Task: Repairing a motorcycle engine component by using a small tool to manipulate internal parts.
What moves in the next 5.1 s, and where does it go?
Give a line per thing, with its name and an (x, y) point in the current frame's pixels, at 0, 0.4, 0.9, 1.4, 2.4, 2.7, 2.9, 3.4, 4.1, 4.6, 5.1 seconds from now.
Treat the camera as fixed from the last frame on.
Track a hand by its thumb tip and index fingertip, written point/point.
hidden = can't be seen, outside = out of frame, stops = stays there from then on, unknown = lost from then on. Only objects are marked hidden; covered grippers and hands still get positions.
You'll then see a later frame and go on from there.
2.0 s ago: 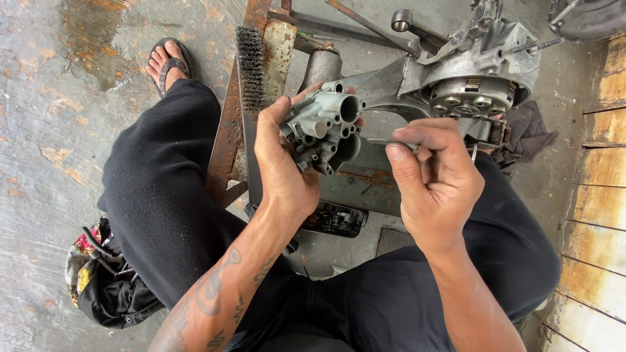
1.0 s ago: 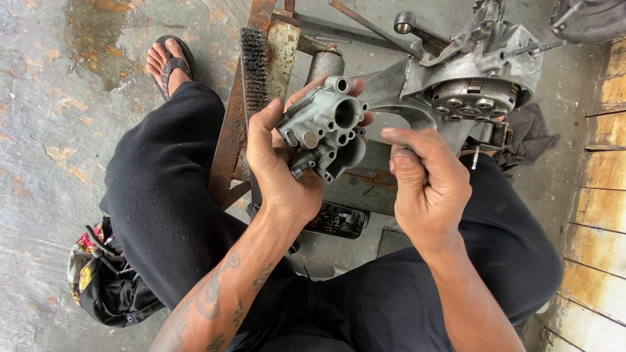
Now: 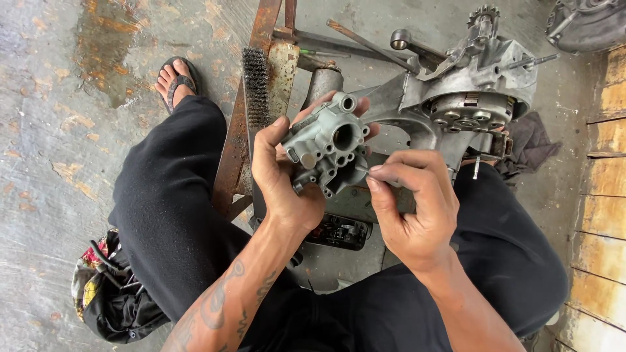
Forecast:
grey metal carburetor body: (327, 144) (322, 139) (325, 140) (323, 140) (319, 140) (323, 140) (328, 140) (323, 143) (324, 144) (314, 135) (322, 142)
small thin flat grey tool: (366, 171) (356, 178) (349, 171) (345, 169) (346, 167) (346, 169) (362, 158) (348, 175) (343, 173) (366, 164) (374, 153)
left hand: (286, 120)/(336, 97) (279, 121)/(317, 93) (283, 123)/(317, 92) (290, 126)/(313, 97) (283, 121)/(304, 98) (293, 126)/(307, 99) (300, 132)/(309, 98) (292, 125)/(309, 100) (291, 127)/(307, 103) (280, 119)/(303, 92) (282, 119)/(318, 100)
right hand: (376, 176)/(381, 170) (366, 182)/(375, 181) (359, 178)/(362, 172) (350, 175)/(357, 170) (350, 172)/(352, 162) (354, 171)/(359, 175) (358, 180)/(358, 189) (347, 175)/(349, 164) (349, 175)/(351, 171) (383, 167)/(375, 172) (385, 157)/(388, 153)

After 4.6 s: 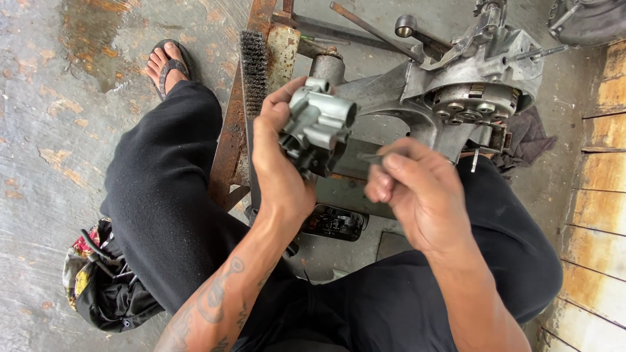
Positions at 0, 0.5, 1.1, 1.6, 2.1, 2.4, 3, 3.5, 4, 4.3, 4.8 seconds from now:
grey metal carburetor body: (318, 126) (326, 133) (333, 137) (339, 142) (334, 129) (328, 128) (319, 126) (308, 117) (309, 116) (320, 124) (318, 123)
small thin flat grey tool: (371, 157) (380, 146) (397, 144) (400, 152) (379, 165) (359, 168) (344, 165) (360, 165) (376, 164) (354, 167) (343, 167)
small metal spark plug: hidden hidden (424, 173) (439, 180) hidden hidden hidden hidden hidden hidden hidden
left hand: (284, 109)/(307, 81) (285, 109)/(323, 89) (291, 112)/(339, 91) (296, 118)/(350, 98) (294, 109)/(328, 91) (291, 109)/(322, 92) (285, 111)/(300, 89) (264, 101)/(294, 97) (267, 101)/(300, 101) (278, 104)/(304, 87) (292, 118)/(291, 85)
right hand: (388, 160)/(380, 166) (391, 150)/(394, 146) (400, 154)/(410, 153) (406, 154)/(412, 150) (376, 168)/(383, 158) (361, 169)/(358, 162) (354, 163)/(351, 162) (365, 181)/(327, 159) (371, 162)/(379, 150) (359, 167)/(358, 161) (349, 170)/(349, 169)

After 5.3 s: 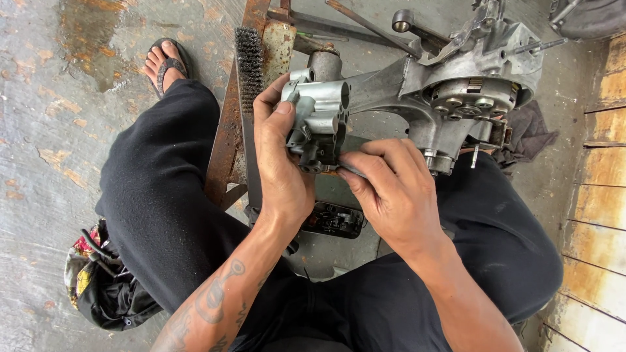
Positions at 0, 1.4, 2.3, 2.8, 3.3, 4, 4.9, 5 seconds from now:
small thin flat grey tool: (350, 168) (336, 162) (337, 166) (331, 165) (337, 166) hidden hidden hidden
left hand: (282, 108)/(291, 81) (273, 103)/(290, 85) (280, 101)/(298, 84) (275, 102)/(288, 85) (273, 103)/(292, 87) (286, 105)/(296, 89) (301, 111)/(301, 89) (295, 110)/(297, 88)
right hand: (343, 168)/(347, 158) (345, 164)/(345, 152) (346, 165)/(347, 159) (336, 167)/(340, 157) (337, 171)/(341, 155) (338, 169)/(349, 174) (337, 173)/(339, 182) (340, 172)/(342, 177)

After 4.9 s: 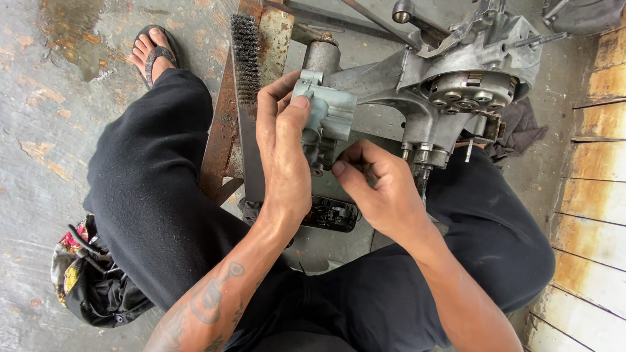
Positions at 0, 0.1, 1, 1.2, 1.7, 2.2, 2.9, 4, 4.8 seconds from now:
grey metal carburetor body: (324, 117) (323, 118) (311, 119) (313, 121) (313, 120) (311, 117) (317, 121) (325, 122) (326, 125)
small thin flat grey tool: hidden hidden (355, 155) (351, 159) (347, 162) (336, 160) (354, 146) stops
left hand: (300, 102)/(299, 79) (293, 101)/(295, 79) (273, 94)/(294, 79) (277, 92)/(301, 79) (276, 92)/(297, 85) (275, 101)/(286, 84) (276, 100)/(299, 83) (294, 111)/(302, 86) (299, 111)/(302, 85)
right hand: (335, 166)/(337, 175) (338, 165)/(341, 171) (355, 158)/(359, 152) (349, 158)/(350, 152) (339, 157)/(343, 156) (336, 164)/(336, 164) (364, 152)/(356, 142) (358, 151)/(361, 152) (351, 161)/(349, 175)

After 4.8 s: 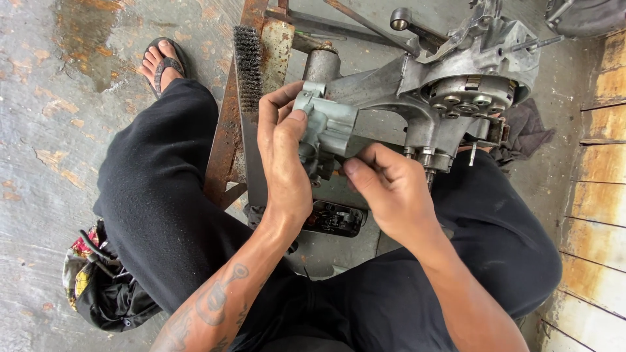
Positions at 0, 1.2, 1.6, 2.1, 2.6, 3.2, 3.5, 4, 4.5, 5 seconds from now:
grey metal carburetor body: (325, 130) (329, 132) (314, 126) (327, 130) (339, 131) (346, 135) (316, 129) (329, 135) stops
small thin flat grey tool: (356, 148) hidden hidden (372, 143) (370, 144) (372, 143) (372, 142) (374, 140) (371, 142) (367, 141)
left hand: (298, 117)/(302, 93) (293, 115)/(301, 93) (278, 105)/(297, 86) (298, 108)/(313, 90) (316, 121)/(328, 96) (318, 123)/(334, 97) (280, 104)/(300, 88) (299, 113)/(317, 97) (303, 116)/(321, 100) (302, 112)/(319, 103)
right hand: (350, 165)/(349, 179) (351, 165)/(352, 190) (385, 146)/(382, 146) (383, 155)/(384, 172) (372, 152)/(379, 153) (376, 157)/(382, 177) (393, 140)/(391, 126) (392, 149)/(386, 139) (389, 146)/(382, 141) (386, 146)/(379, 140)

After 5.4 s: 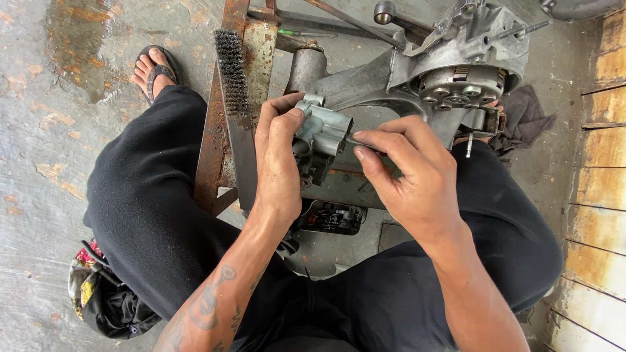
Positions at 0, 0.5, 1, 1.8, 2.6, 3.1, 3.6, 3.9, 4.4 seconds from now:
grey metal carburetor body: (320, 137) (324, 138) (321, 139) (309, 124) (317, 124) (307, 111) (292, 108) (301, 120) (273, 102)
small thin flat grey tool: (358, 143) (365, 143) (348, 141) (329, 166) (346, 155) (356, 147) (349, 140) (356, 139) (368, 138)
left hand: (292, 116)/(305, 104) (295, 117)/(312, 105) (289, 117)/(307, 107) (268, 108)/(289, 80) (294, 124)/(296, 75) (286, 101)/(270, 81) (312, 119)/(254, 88) (345, 142)/(264, 101) (282, 113)/(226, 79)
right hand: (362, 144)/(359, 135) (361, 146)/(361, 144) (355, 137)/(354, 139) (343, 169)/(337, 159) (338, 158)/(331, 151) (366, 156)/(373, 146) (361, 144)/(360, 137) (367, 146)/(369, 141) (379, 147)/(391, 145)

